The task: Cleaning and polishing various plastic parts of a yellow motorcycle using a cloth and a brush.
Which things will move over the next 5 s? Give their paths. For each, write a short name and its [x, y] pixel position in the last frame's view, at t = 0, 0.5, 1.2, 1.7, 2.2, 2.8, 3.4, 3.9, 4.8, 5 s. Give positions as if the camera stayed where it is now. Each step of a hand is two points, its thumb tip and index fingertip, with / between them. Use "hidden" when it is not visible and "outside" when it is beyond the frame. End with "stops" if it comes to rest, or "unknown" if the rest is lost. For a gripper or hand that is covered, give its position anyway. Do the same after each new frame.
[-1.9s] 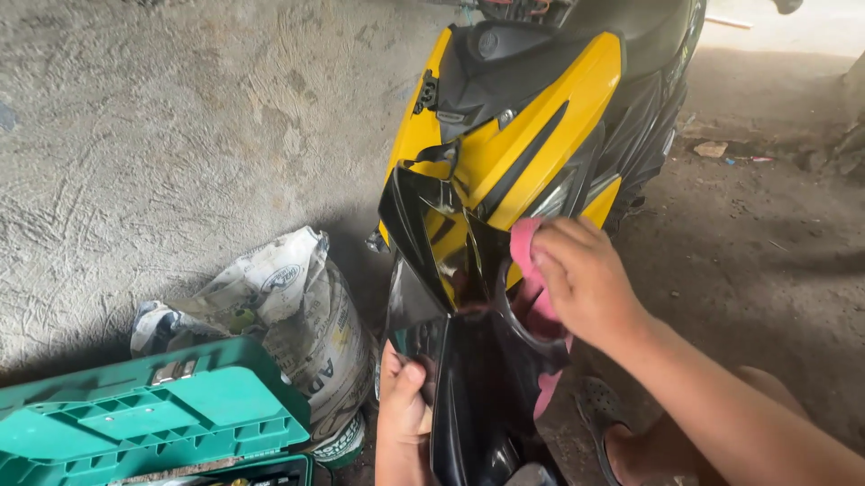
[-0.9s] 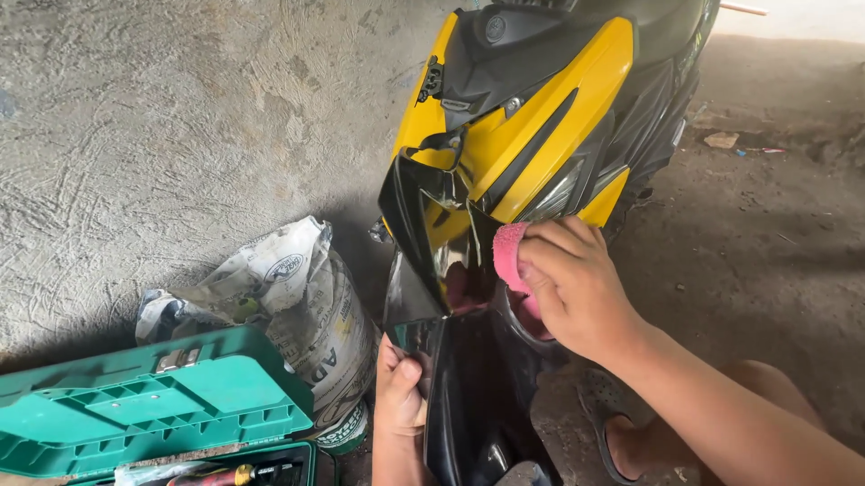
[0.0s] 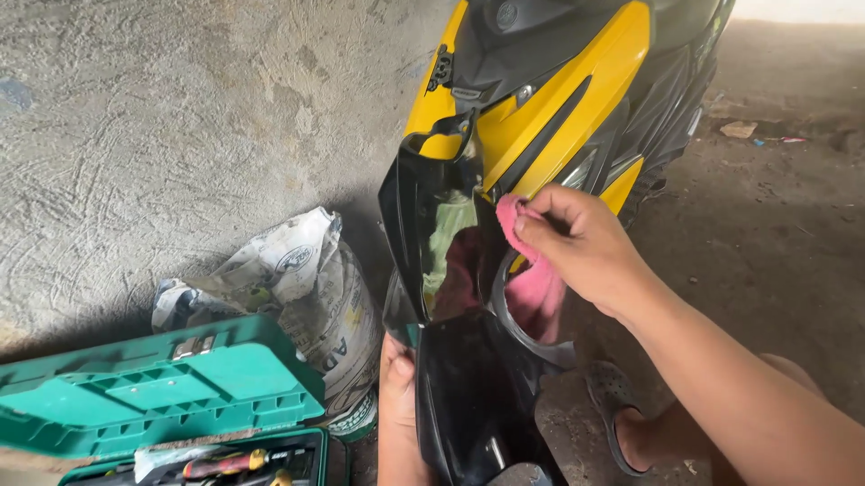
black plastic motorcycle panel: [453, 324] [418, 315] [391, 337] [387, 332] [391, 326] [460, 391] [443, 329] [458, 316] [434, 295] [426, 292]
pink cloth: [532, 277] [516, 287] [575, 257] [622, 313] [608, 304] [447, 304] [496, 284] [574, 311] [546, 321] [516, 332]
left hand: [402, 362]/[418, 307] [359, 322]/[393, 296] [339, 365]/[373, 326] [300, 358]/[354, 298] [340, 339]/[367, 308] [382, 328]/[402, 298] [414, 335]/[410, 305] [405, 326]/[413, 317] [395, 321]/[406, 309] [399, 317]/[392, 292]
right hand: [518, 228]/[522, 234] [494, 241]/[503, 235] [613, 200]/[594, 176] [658, 230]/[624, 228] [660, 260]/[628, 254] [440, 317]/[432, 298] [506, 294]/[493, 249] [565, 269]/[536, 271] [583, 273]/[531, 270] [509, 322]/[493, 304]

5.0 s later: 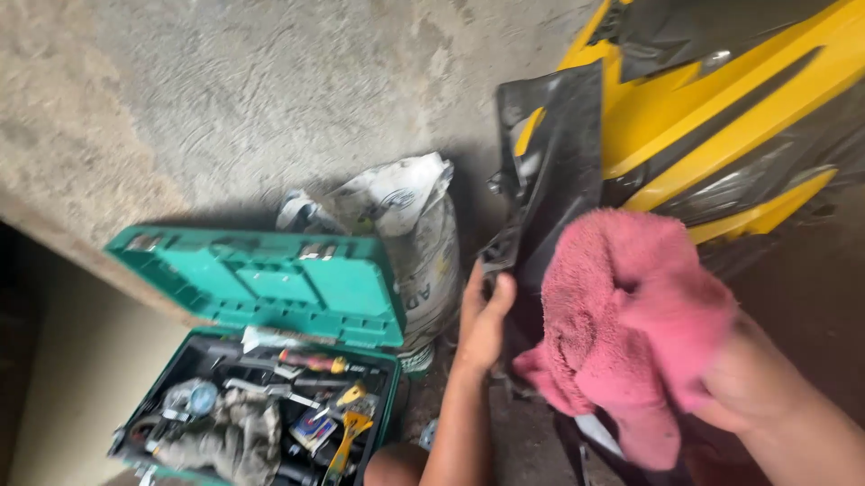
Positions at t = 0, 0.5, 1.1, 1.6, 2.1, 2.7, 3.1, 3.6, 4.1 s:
black plastic motorcycle panel: [538, 257] [559, 348] [510, 264] [485, 265] [566, 377] [545, 237] [582, 259] [570, 277] [573, 285]
pink cloth: [629, 324] [424, 344] [351, 361] [338, 402] stops
dirty grey rag: [232, 435] [232, 435] [232, 435] [205, 451] [449, 232] [617, 304] [544, 231] [530, 256] [543, 293]
left hand: [508, 273]/[498, 247] [505, 291]/[482, 265] [519, 272]/[498, 256] [494, 272]/[469, 244] [497, 263]/[469, 239] [504, 271]/[496, 235] [514, 293]/[533, 288] [505, 302]/[517, 280] [478, 295]/[522, 282]
right hand: [649, 312]/[626, 288] [366, 332]/[353, 329] [261, 428]/[257, 426] [202, 435]/[200, 426] [437, 229]/[394, 190] [632, 295]/[626, 264] [545, 265]/[530, 230] [520, 289]/[509, 271] [525, 294]/[496, 298]

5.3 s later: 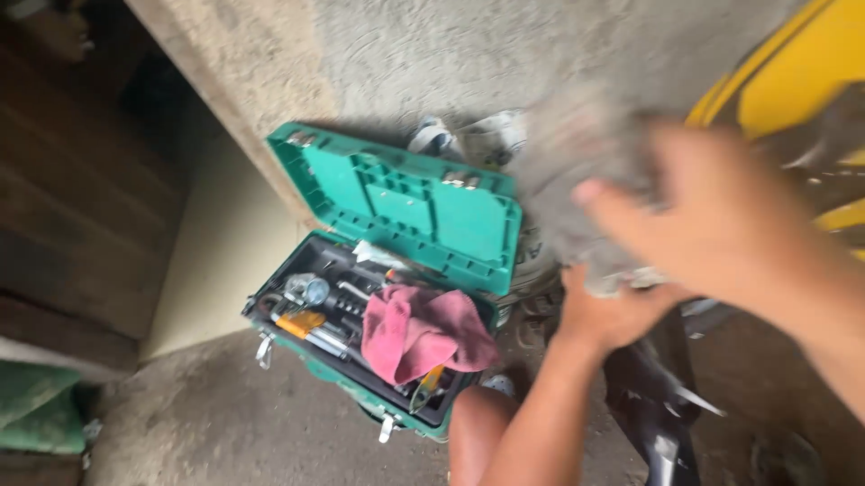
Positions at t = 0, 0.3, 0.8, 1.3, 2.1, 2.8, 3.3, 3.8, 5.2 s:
black plastic motorcycle panel: [655, 371] [711, 261] [658, 266] [641, 212] [707, 241] [737, 278] [697, 219] [627, 222] [597, 224]
pink cloth: [422, 333] [422, 333] [392, 322] [330, 315] [334, 262] stops
dirty grey rag: [595, 189] [400, 278] [375, 289] [352, 310] [358, 303] stops
yellow-handled paintbrush: [430, 382] [430, 382] [430, 382] [430, 382] [411, 287] [838, 345] [723, 272] [709, 300] [751, 313]
left hand: [700, 289]/[656, 228] [691, 298]/[665, 230] [680, 298]/[647, 227] [680, 291]/[651, 230] [702, 303]/[645, 223] [695, 287]/[675, 211] [660, 265]/[606, 191] [601, 246]/[552, 195] [552, 265]/[544, 225]
right hand: [584, 191]/[591, 154] [414, 277]/[392, 263] [385, 294]/[375, 281] [364, 344]/[332, 283] [415, 333]/[408, 324] outside [751, 294]/[742, 284] [749, 324]/[746, 320] [798, 335]/[783, 323]

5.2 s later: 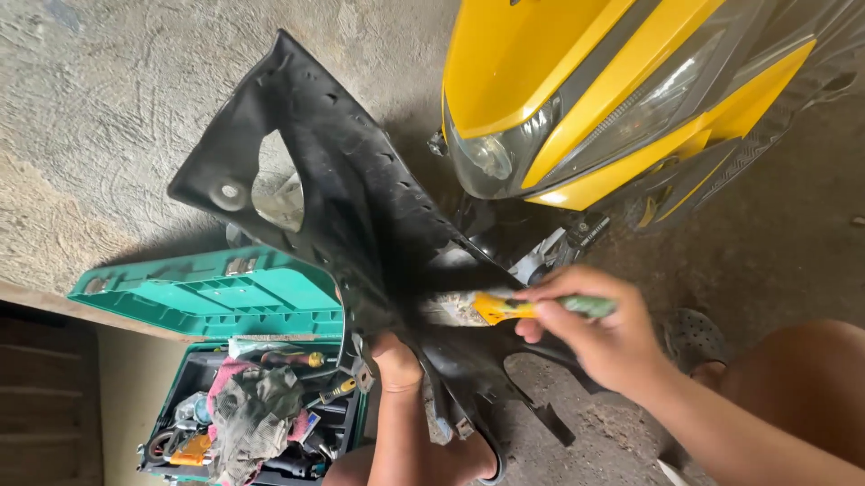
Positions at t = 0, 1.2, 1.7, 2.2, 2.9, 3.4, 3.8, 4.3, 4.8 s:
black plastic motorcycle panel: [399, 257] [455, 262] [465, 274] [459, 311] [481, 317] [499, 299] [516, 338] [531, 358] [523, 377]
yellow-handled paintbrush: [497, 309] [496, 301] [489, 314] [489, 297] [515, 276] [514, 338] [634, 280] [637, 281] [572, 339]
left hand: [363, 321]/[357, 278] [390, 300]/[429, 278] [384, 296]/[444, 280] [384, 293]/[437, 275] [400, 294]/[446, 275] [425, 318]/[440, 301] [457, 310]/[472, 299] [492, 321]/[490, 336] [502, 327]/[503, 335]
right hand: [543, 310]/[531, 302] [541, 307]/[535, 306] [528, 322]/[524, 320] [543, 311]/[532, 301] [539, 282]/[545, 276] [544, 336]/[553, 331] [637, 315]/[653, 306] [658, 275]/[665, 272] [597, 351]/[598, 329]

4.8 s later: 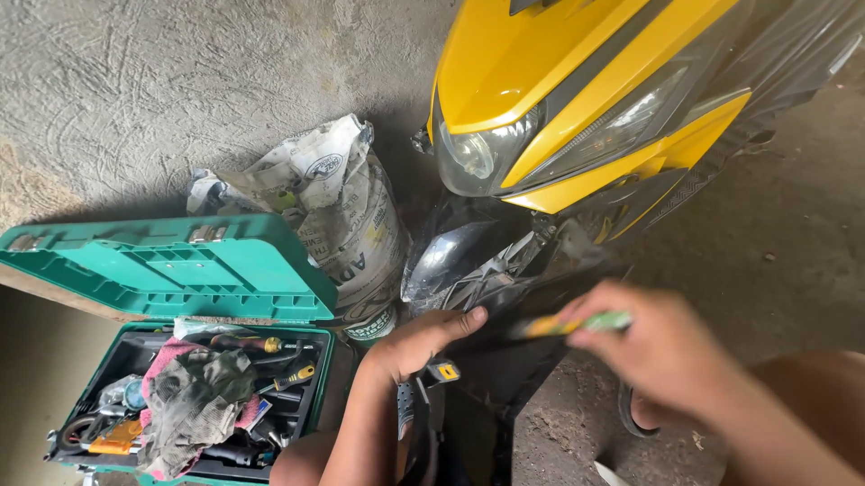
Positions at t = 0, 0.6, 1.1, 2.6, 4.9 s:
black plastic motorcycle panel: [493, 364] [502, 372] [492, 379] [466, 372] [455, 302]
yellow-handled paintbrush: [543, 327] [649, 265] [568, 325] [621, 279] [701, 252]
left hand: [480, 313]/[475, 328] [480, 319]/[469, 336] [474, 307]/[469, 333] [444, 299]/[485, 325] [409, 293]/[405, 260]
right hand: [565, 337]/[567, 318] [649, 277]/[662, 265] [598, 304]/[604, 303] [687, 277]/[697, 268] [808, 284]/[771, 315]

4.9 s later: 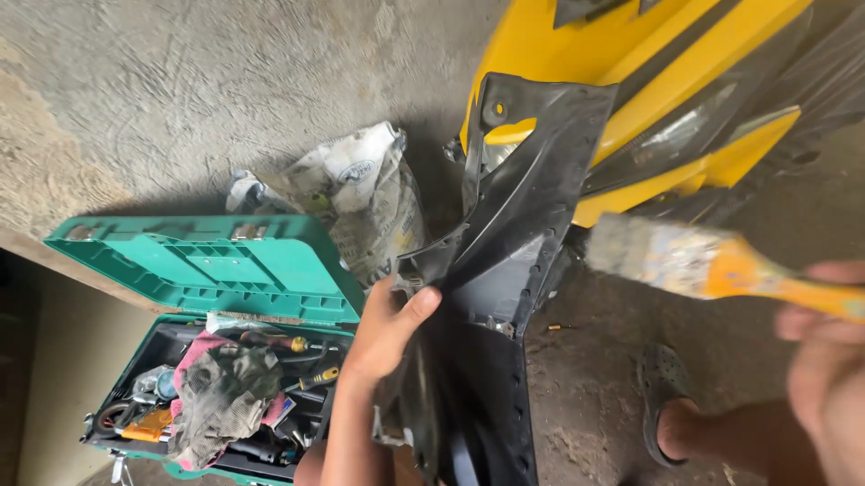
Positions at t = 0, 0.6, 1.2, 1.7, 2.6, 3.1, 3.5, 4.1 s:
black plastic motorcycle panel: [480, 304] [475, 257] [423, 242] [422, 244] [431, 247] [440, 243] [423, 257] [453, 185]
dirty grey rag: [227, 394] [227, 394] [227, 394] [227, 394] [227, 394] [227, 394] [225, 408] [251, 284]
yellow-handled paintbrush: [737, 267] [509, 315] [533, 362] [538, 323] [420, 346] [249, 388] [271, 382] [271, 382]
left hand: [435, 292]/[430, 260] [459, 297]/[420, 225] [415, 279]/[349, 227] [411, 300]/[358, 229] [413, 262]/[370, 245] [452, 277]/[394, 247] [423, 267]/[375, 239] [455, 253]/[415, 234]
right hand: [853, 305]/[811, 335] [533, 326]/[532, 316] [557, 368]/[553, 352] [591, 329]/[586, 318] [468, 463]/[445, 434] [247, 460]/[243, 438] [235, 443]/[205, 428] [215, 285]/[212, 274]

